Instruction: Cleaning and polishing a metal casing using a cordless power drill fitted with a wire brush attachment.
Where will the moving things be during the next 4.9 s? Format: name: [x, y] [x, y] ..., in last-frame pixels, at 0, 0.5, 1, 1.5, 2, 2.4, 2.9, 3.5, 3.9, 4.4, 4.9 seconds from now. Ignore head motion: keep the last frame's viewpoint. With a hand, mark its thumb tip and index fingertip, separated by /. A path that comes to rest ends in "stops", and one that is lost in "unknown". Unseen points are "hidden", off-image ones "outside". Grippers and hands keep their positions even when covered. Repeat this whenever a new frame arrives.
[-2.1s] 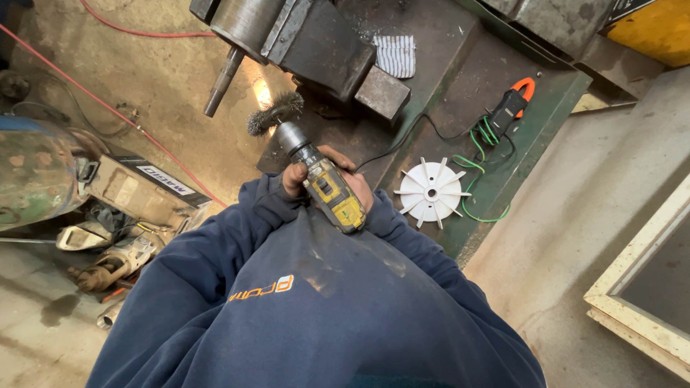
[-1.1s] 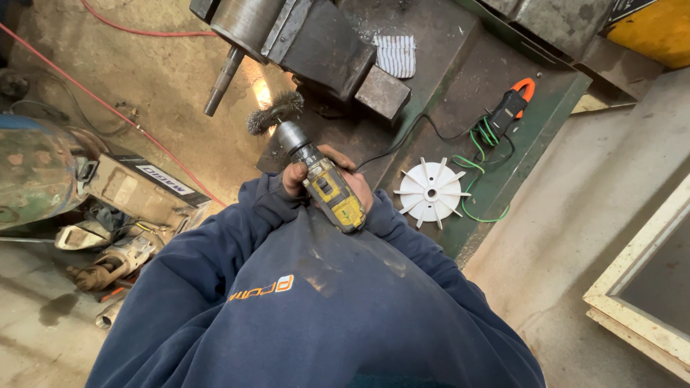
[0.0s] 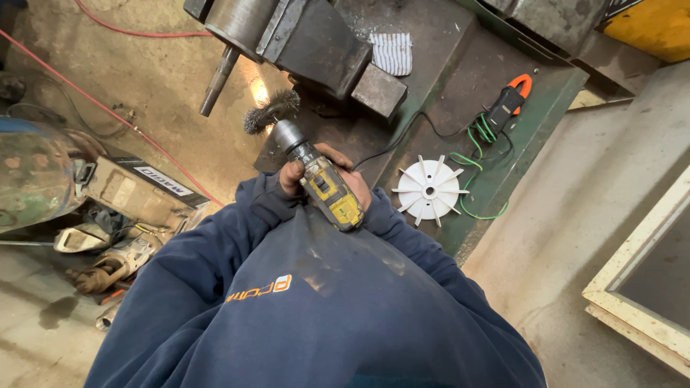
yellow cordless drill with wire brush: [315, 174] [315, 173] [315, 174] [314, 173] [314, 173] [314, 173] [316, 173] [318, 177] [264, 239] [203, 252] [204, 243]
left hand: [294, 167]/[340, 162] [295, 168]/[340, 161] [294, 167]/[339, 161] [294, 167]/[340, 160] [293, 167]/[339, 160] [293, 166]/[340, 160] [295, 166]/[340, 159] [294, 180]/[337, 171] [236, 251]/[285, 230] [162, 261]/[216, 251] [175, 251]/[232, 232]
right hand: [315, 199]/[313, 170] [314, 201]/[314, 169] [314, 201]/[312, 171] [313, 201]/[313, 168] [313, 201]/[313, 168] [313, 202]/[314, 169] [316, 200]/[315, 168] [322, 194]/[320, 172] [274, 242]/[265, 218] [224, 258]/[218, 239] [213, 267]/[215, 244]

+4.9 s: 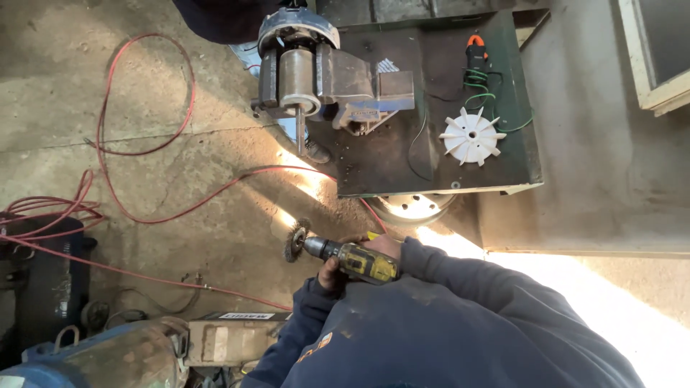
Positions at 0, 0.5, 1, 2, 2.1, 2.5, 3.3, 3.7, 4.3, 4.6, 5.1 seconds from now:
yellow cordless drill with wire brush: [345, 257] [358, 243] [348, 247] [349, 247] [350, 249] [346, 254] stops
left hand: [333, 262]/[359, 239] [346, 244]/[371, 234] [337, 248]/[360, 230] [336, 247]/[358, 241] [336, 250]/[359, 241] stops
right hand: [361, 276]/[351, 259] [371, 253]/[360, 246] [364, 260]/[351, 245] [364, 253]/[355, 247] [364, 256]/[355, 248] [360, 268]/[348, 254] stops

